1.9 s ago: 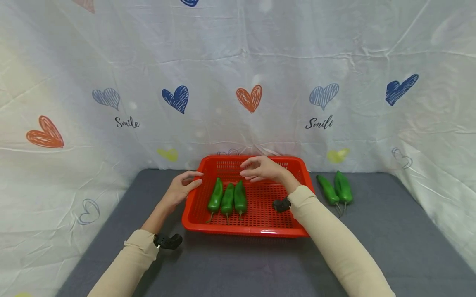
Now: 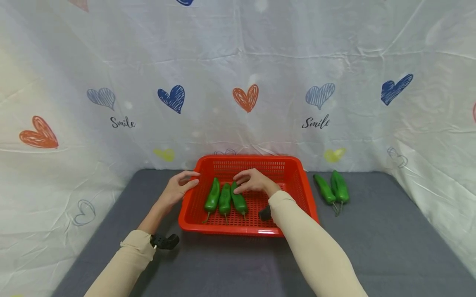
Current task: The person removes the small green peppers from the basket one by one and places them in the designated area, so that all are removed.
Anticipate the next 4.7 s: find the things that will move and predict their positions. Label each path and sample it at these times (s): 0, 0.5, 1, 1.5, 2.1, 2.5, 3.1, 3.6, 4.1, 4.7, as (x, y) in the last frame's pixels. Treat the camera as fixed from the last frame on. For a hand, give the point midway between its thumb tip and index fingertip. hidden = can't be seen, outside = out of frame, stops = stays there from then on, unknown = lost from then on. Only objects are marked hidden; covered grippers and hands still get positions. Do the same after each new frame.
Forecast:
small green pepper: (239, 200) (239, 199) (240, 200) (241, 199) (245, 196) (245, 191) (251, 183) (254, 180) (257, 175) (269, 170)
right hand: (233, 186) (231, 186) (230, 187) (231, 185) (233, 181) (234, 176) (240, 166) (244, 162) (247, 156) (260, 151)

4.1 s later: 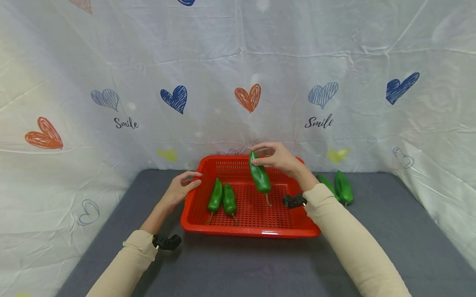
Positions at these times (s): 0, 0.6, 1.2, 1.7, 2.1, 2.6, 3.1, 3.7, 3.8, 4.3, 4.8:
small green pepper: (260, 175) (272, 169) (291, 169) (306, 169) (318, 173) (332, 179) (343, 182) (354, 183) (358, 183) (360, 185) (358, 188)
right hand: (250, 157) (262, 152) (281, 151) (297, 151) (311, 153) (324, 159) (336, 163) (348, 166) (352, 166) (353, 169) (353, 173)

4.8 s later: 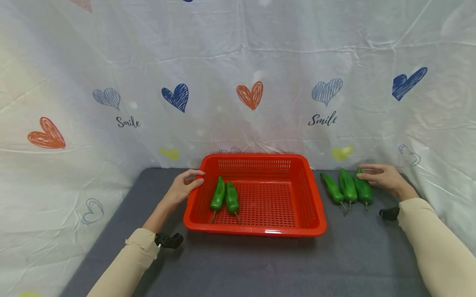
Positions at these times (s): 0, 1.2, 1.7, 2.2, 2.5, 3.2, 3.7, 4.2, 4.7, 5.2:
right hand: (358, 171) (361, 168) (354, 161) (339, 160) (330, 158) (302, 156) (284, 153) (271, 146) (255, 150) (245, 159)

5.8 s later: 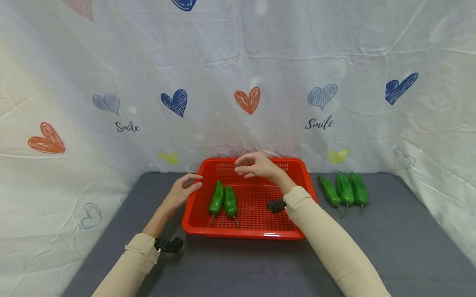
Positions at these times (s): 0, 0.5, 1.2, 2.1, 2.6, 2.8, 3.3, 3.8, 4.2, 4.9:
small green pepper: (231, 202) (231, 202) (230, 202) (230, 202) (231, 202) (231, 202) (231, 200) (234, 197) (233, 193) (225, 179)
right hand: (235, 168) (226, 180) (227, 190) (226, 193) (227, 193) (227, 193) (228, 191) (230, 189) (230, 184) (224, 170)

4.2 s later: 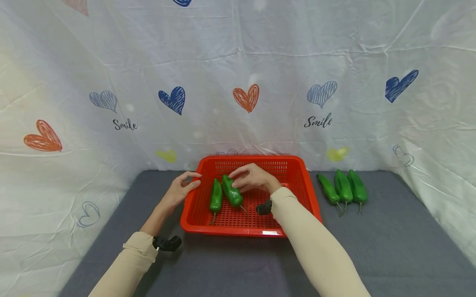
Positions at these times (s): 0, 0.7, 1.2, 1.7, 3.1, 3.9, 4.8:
small green pepper: (232, 191) (224, 177) (223, 170) (237, 167) (285, 163) (315, 165) (355, 176)
right hand: (229, 182) (222, 168) (222, 161) (235, 157) (285, 153) (317, 156) (358, 168)

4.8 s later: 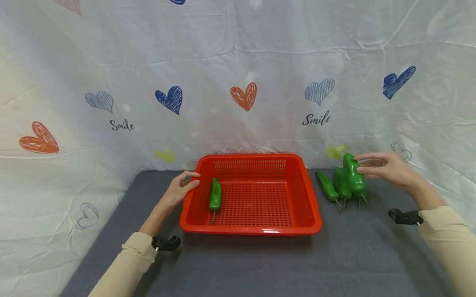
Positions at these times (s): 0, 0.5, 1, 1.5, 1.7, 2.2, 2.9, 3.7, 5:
small green pepper: (353, 173) (372, 177) (373, 184) (370, 187) stops
right hand: (356, 165) (375, 171) (377, 179) (375, 181) (377, 180) (377, 171) (354, 159) (323, 160) (259, 150)

